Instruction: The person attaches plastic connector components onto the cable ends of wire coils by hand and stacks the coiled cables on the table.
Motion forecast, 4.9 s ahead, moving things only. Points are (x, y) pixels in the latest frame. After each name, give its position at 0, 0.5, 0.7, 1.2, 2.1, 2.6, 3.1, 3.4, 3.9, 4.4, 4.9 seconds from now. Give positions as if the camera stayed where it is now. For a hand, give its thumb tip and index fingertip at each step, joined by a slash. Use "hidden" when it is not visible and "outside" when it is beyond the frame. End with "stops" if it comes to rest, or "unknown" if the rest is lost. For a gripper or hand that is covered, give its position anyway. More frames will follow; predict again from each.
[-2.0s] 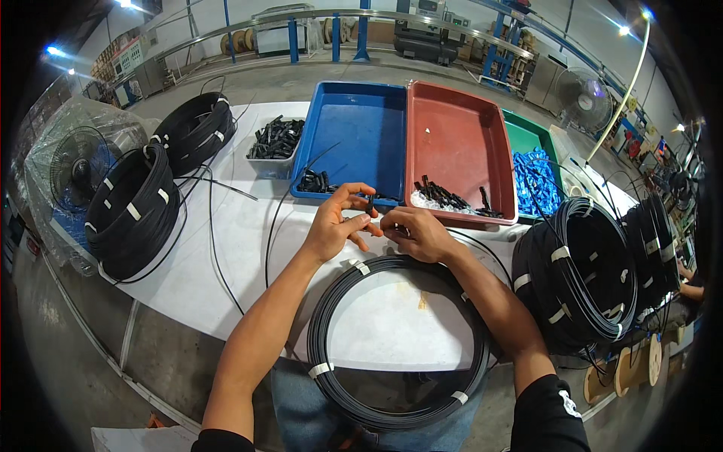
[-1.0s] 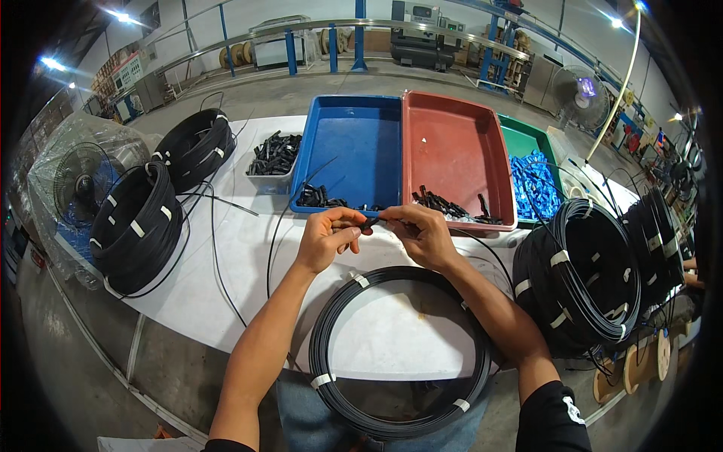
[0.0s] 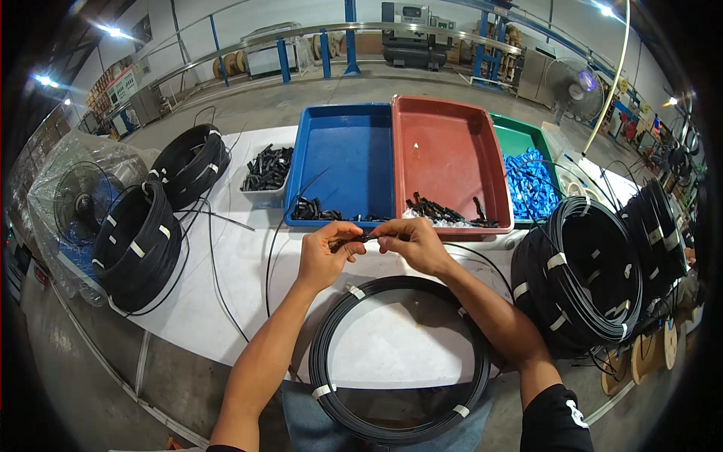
left hand: (360, 244)/(358, 232) (363, 246)/(361, 234) (365, 248)/(364, 238) (366, 245)/(365, 237) (353, 235)/(358, 227) (350, 234)/(352, 227) (344, 234)/(351, 225) (348, 236)/(352, 227) (352, 237)/(353, 229) (357, 241)/(354, 233) (358, 240)/(353, 234)

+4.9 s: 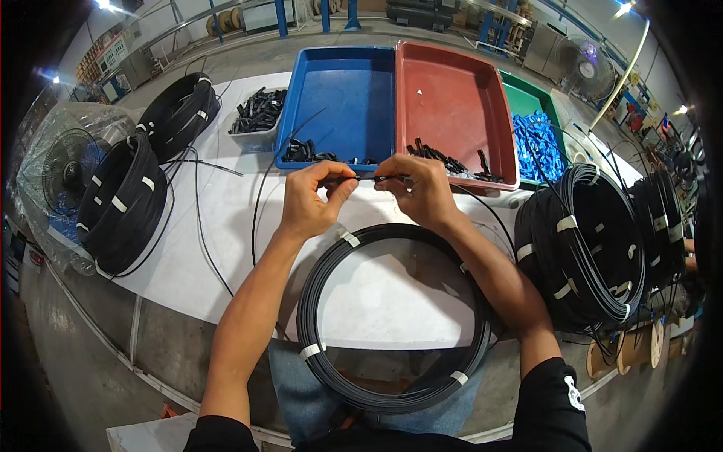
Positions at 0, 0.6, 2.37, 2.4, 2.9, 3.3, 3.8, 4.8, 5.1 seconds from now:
black connector sleeve: (343, 179) (354, 190) (357, 177) (357, 178) (357, 192) (360, 198) (361, 203) (360, 201) (366, 209)
left hand: (356, 183)/(351, 176) (348, 187)/(357, 183) (351, 185)/(341, 162) (351, 185)/(341, 163) (344, 200)/(344, 197) (351, 211)/(348, 214) (351, 216)/(347, 213) (352, 216)/(339, 221) (355, 220)/(343, 219)
right hand: (382, 184)/(381, 173) (384, 191)/(376, 190) (378, 181)/(377, 172) (378, 181)/(377, 172) (378, 190)/(374, 185) (376, 198)/(374, 193) (376, 198)/(373, 190) (376, 200)/(371, 194) (379, 205)/(373, 198)

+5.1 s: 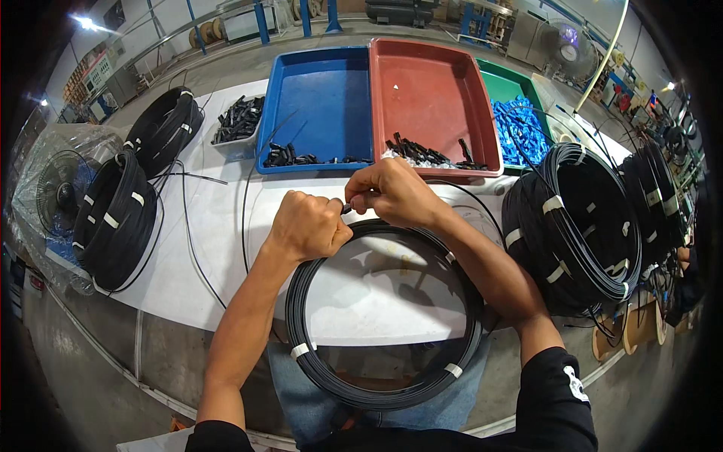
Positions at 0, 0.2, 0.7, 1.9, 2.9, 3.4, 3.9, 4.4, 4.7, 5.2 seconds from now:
black connector sleeve: (346, 208) (334, 203) (324, 209) hidden (317, 219) (324, 186) (335, 174) stops
small white plastic ring: hidden hidden hidden (380, 160) (391, 122) (318, 157) (324, 174) stops
left hand: (336, 219)/(324, 220) (329, 219)/(319, 221) (318, 220)/(311, 218) (377, 160)/(382, 152) (390, 115)/(392, 112) (312, 158)/(308, 149) (320, 177)/(320, 169) (324, 181)/(323, 173) (321, 182)/(318, 155) (319, 180)/(316, 175)
right hand: (358, 203)/(352, 197) (349, 206)/(344, 195) (343, 210)/(336, 202) (332, 221)/(325, 222) (340, 221)/(323, 218) (355, 199)/(329, 189) (374, 183)/(345, 171) (375, 184)/(345, 174) (375, 190)/(344, 176) (374, 190)/(343, 173)

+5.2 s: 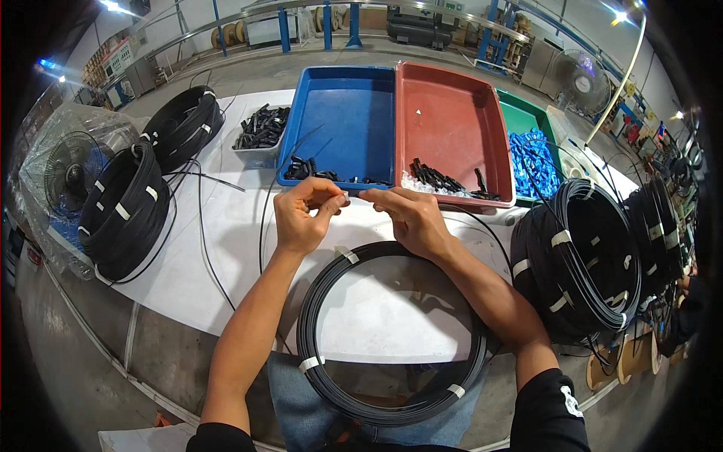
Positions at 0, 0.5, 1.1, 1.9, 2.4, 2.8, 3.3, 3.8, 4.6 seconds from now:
black connector sleeve: (356, 194) (361, 184) (362, 229) (382, 206) (372, 208) (369, 215) (376, 207) (374, 209) (369, 214)
small white plastic ring: (346, 197) hidden hidden hidden (350, 226) (356, 208) (367, 203) (367, 205) (360, 214)
left hand: (339, 197)/(337, 191) (308, 224)/(335, 218) (327, 261)/(351, 249) (338, 238)/(347, 240) (344, 235)/(348, 228) (346, 209)/(344, 198) (355, 206)/(354, 198) (355, 209)/(355, 202) (353, 217)/(357, 211)
right hand: (392, 212)/(364, 193) (396, 200)/(372, 184) (395, 235)/(369, 223) (403, 216)/(385, 203) (400, 220)/(379, 206) (399, 225)/(377, 212) (402, 222)/(382, 205) (406, 224)/(382, 205) (410, 231)/(379, 212)

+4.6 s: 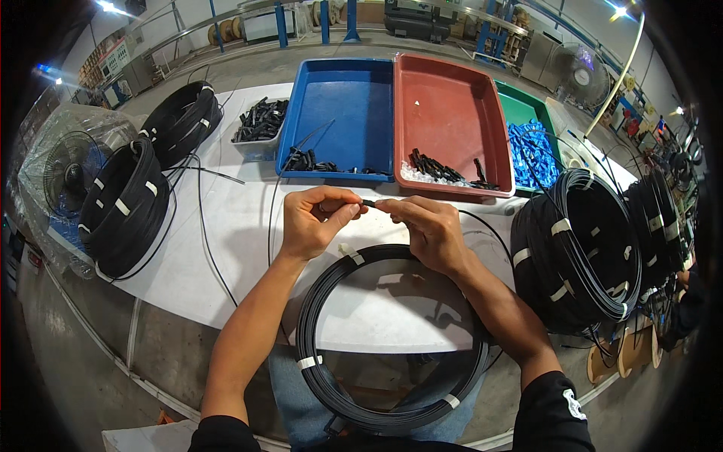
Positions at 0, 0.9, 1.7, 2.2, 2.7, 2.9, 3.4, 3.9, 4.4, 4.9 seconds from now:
black connector sleeve: (371, 203) (371, 210) (351, 222) (356, 218) (352, 215) (352, 221) (337, 233) (347, 223) (357, 212) (368, 201)
blue plastic connector cap: hidden hidden hidden hidden hidden hidden hidden hidden (499, 116) (327, 149)
left hand: (355, 207)/(358, 200) (355, 216)/(349, 173) (361, 224)/(340, 178) (361, 218)/(332, 180) (358, 215)/(334, 173) (332, 201)/(340, 161) (485, 135)/(496, 139) (505, 162)/(519, 157) (495, 119)/(503, 111) (325, 154)/(326, 137)
right hand: (411, 220)/(381, 201) (405, 225)/(377, 210) (387, 243)/(363, 225) (386, 243)/(365, 221) (385, 232)/(367, 218) (375, 231)/(358, 213) (353, 240)/(349, 229) (360, 231)/(353, 222) (360, 237)/(352, 221) (381, 205)/(380, 198)

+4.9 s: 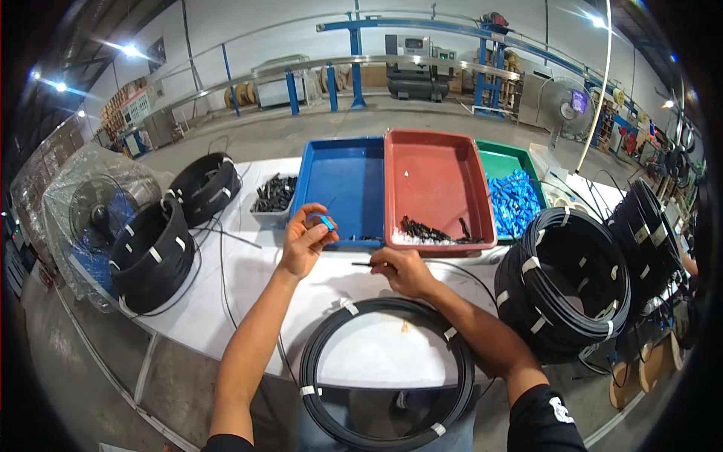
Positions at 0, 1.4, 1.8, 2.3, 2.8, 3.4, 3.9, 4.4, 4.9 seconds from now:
black cable coil with white tape: (386, 375) (386, 375) (386, 375) (386, 375) (386, 375) (386, 375) (386, 375) (366, 401) (314, 408)
blue plastic connector cap: (328, 223) (345, 255) (349, 262) (356, 267) (360, 266) (350, 261) hidden hidden hidden
left hand: (325, 226)/(326, 212) (348, 261)/(349, 253) (352, 269)/(353, 258) (358, 271)/(361, 248) (357, 267)/(354, 252) (354, 270)/(344, 240) (234, 389)/(232, 381) (299, 405)/(313, 403) (272, 444)/(301, 412)
right hand: (375, 267)/(374, 261) (385, 261)/(382, 255) (381, 266)/(379, 259) (381, 269)/(381, 262) (383, 264)/(381, 260) (378, 273)/(371, 255) outside/(343, 405) outside/(334, 447) outside/(452, 450)

